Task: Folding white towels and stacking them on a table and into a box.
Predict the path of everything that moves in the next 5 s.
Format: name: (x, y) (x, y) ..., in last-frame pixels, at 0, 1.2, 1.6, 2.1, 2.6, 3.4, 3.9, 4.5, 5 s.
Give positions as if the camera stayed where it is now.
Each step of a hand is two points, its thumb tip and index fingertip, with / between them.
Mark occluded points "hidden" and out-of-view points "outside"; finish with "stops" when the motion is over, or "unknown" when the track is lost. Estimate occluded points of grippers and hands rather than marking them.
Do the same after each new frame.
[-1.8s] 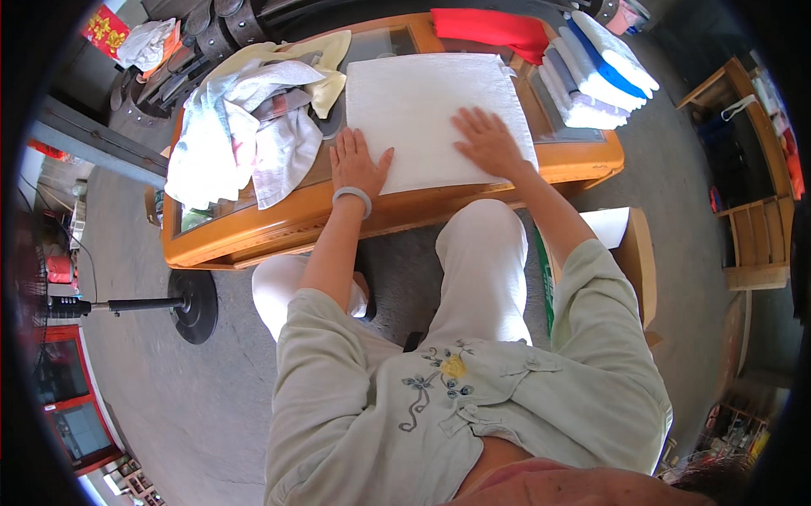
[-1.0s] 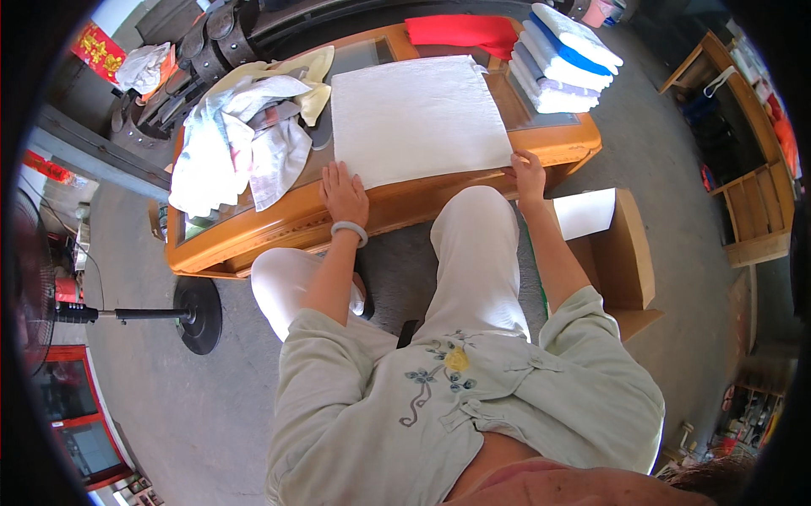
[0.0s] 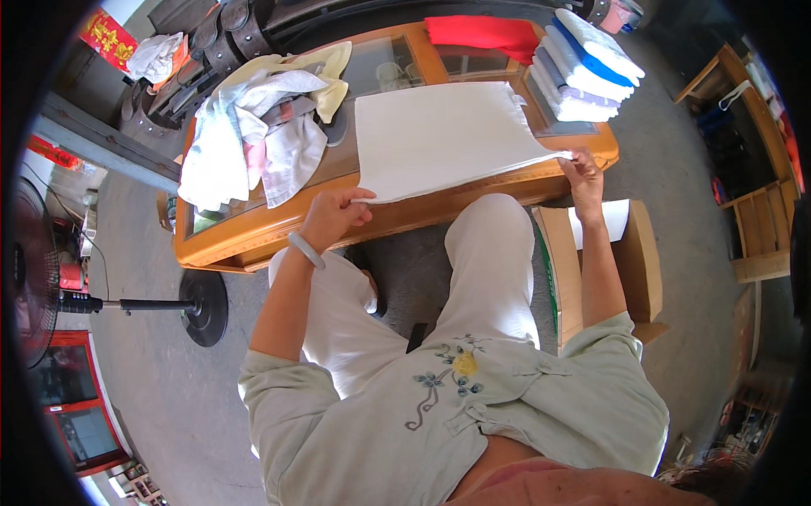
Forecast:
white towel: (446, 139) (440, 127) (438, 122) stops
left hand: (361, 207)/(368, 200) (362, 105)/(358, 106) (401, 101)/(385, 84) (405, 120)/(389, 99) (391, 115)/(369, 98) (470, 116)/(450, 93) (415, 127)/(399, 105) (393, 126)/(382, 107) (390, 127)/(381, 107)
right hand: (559, 159)/(559, 147) (507, 89)/(515, 89) (486, 89)/(496, 76) (458, 106)/(464, 87) (401, 133)/(401, 106) unknown

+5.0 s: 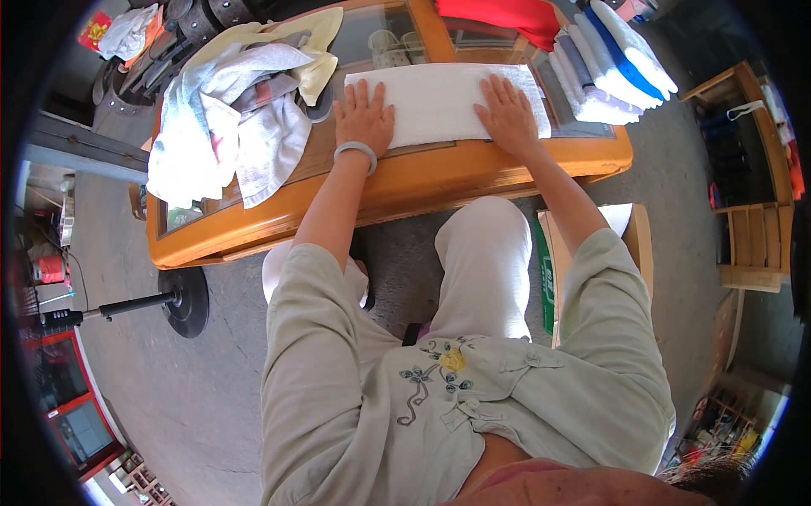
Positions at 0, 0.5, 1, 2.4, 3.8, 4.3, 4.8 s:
left hand: (389, 108)/(380, 84) (465, 115)/(449, 84) (392, 92)/(372, 69) (383, 93)/(371, 71) (462, 99)/(446, 69) (384, 91)/(362, 71) (379, 92)/(364, 72)

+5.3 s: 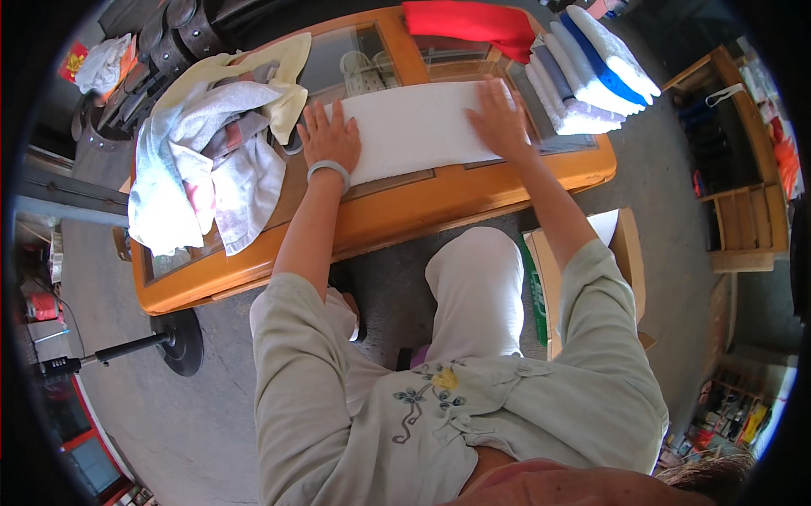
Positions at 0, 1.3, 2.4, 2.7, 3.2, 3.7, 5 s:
white towel: (418, 128) (419, 128) (406, 128) (382, 135) (380, 137) (410, 123) (418, 129)
left hand: (351, 122)/(334, 101) (376, 123)/(348, 97) (329, 140)/(321, 139) (291, 132)/(294, 127) (316, 100)/(322, 89) (438, 124)/(438, 110) (466, 189)/(473, 171)

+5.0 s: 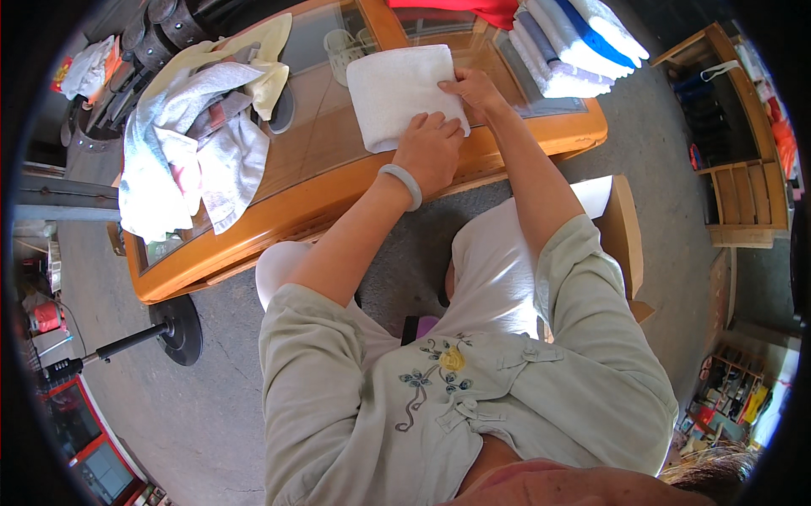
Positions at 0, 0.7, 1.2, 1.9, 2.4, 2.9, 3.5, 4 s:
left hand: (453, 153)/(460, 135) (452, 165)/(460, 137) (451, 171)/(459, 148) (378, 146)/(380, 127) (414, 119)/(419, 97) (405, 86)/(391, 67) (404, 86)/(386, 65) (398, 96)/(385, 71)
right hand: (439, 85)/(436, 80) (439, 73)/(445, 61) (402, 80)/(415, 55) (403, 82)/(416, 54) (408, 81)/(418, 55) (411, 80)/(415, 57) unknown

